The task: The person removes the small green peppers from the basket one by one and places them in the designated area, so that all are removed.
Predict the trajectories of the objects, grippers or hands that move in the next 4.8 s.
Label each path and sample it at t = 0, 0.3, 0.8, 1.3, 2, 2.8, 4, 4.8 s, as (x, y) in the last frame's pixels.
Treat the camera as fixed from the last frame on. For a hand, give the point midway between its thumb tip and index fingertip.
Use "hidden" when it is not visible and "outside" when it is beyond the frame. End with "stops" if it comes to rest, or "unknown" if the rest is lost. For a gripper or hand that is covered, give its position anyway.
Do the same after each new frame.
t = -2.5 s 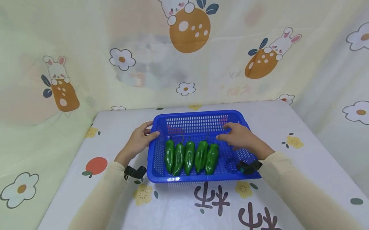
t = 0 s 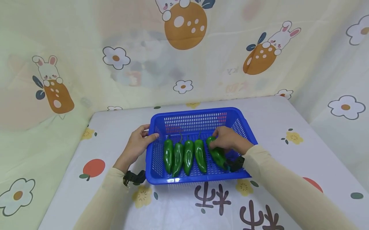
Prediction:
small green pepper: (217, 154) (219, 150) (228, 143) (239, 136) (260, 128) (265, 132) (265, 138) (263, 142)
right hand: (217, 142) (219, 139) (228, 132) (240, 123) (260, 115) (267, 120) (267, 128) (265, 131)

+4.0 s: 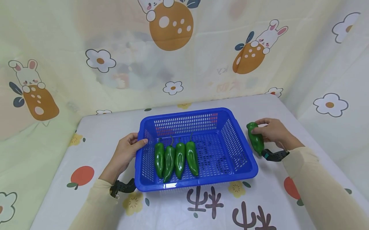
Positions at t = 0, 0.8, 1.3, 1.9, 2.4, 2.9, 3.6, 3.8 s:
right hand: (257, 127) (256, 130) (254, 132) (255, 132) (257, 129) (252, 119) (230, 115) (219, 119)

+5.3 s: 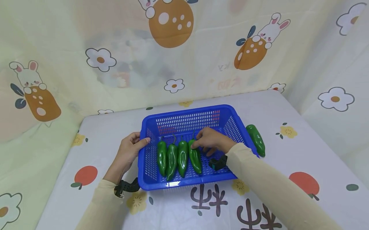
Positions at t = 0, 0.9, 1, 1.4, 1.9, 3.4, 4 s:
small green pepper: (195, 157) (197, 160) (198, 160) (198, 159) (199, 154) (219, 140) (232, 135)
right hand: (200, 142) (198, 151) (198, 150) (197, 148) (198, 143) (218, 128) (232, 122)

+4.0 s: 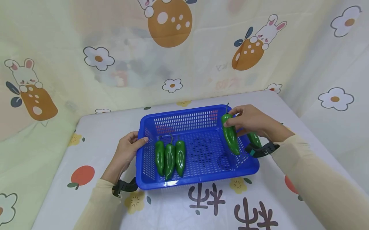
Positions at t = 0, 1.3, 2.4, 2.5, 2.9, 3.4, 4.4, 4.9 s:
small green pepper: (230, 134) (258, 130) (263, 132) (264, 133) (264, 135) stops
right hand: (230, 122) (256, 116) (263, 121) (264, 121) (264, 124) (264, 126) (266, 126) (255, 111)

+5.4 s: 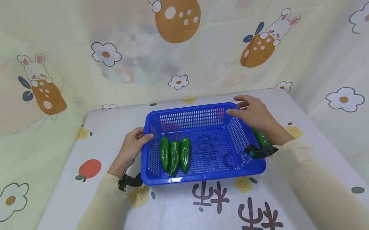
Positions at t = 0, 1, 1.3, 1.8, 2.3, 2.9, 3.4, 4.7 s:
small green pepper: (185, 155) (185, 155) (185, 155) (186, 158) (186, 160) (189, 153) (195, 144) (225, 136)
right hand: (235, 105) (196, 128) (192, 134) (190, 143) (189, 147) (192, 138) (197, 130) (225, 121)

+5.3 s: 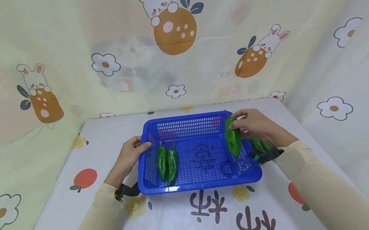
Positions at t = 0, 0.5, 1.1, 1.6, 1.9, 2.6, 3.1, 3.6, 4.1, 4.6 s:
small green pepper: (233, 137) (247, 133) (265, 134) (274, 135) (279, 135) (280, 140) (279, 141) stops
right hand: (233, 122) (248, 118) (265, 119) (276, 119) (280, 121) (282, 127) (281, 129) (280, 130) (279, 130) (279, 121)

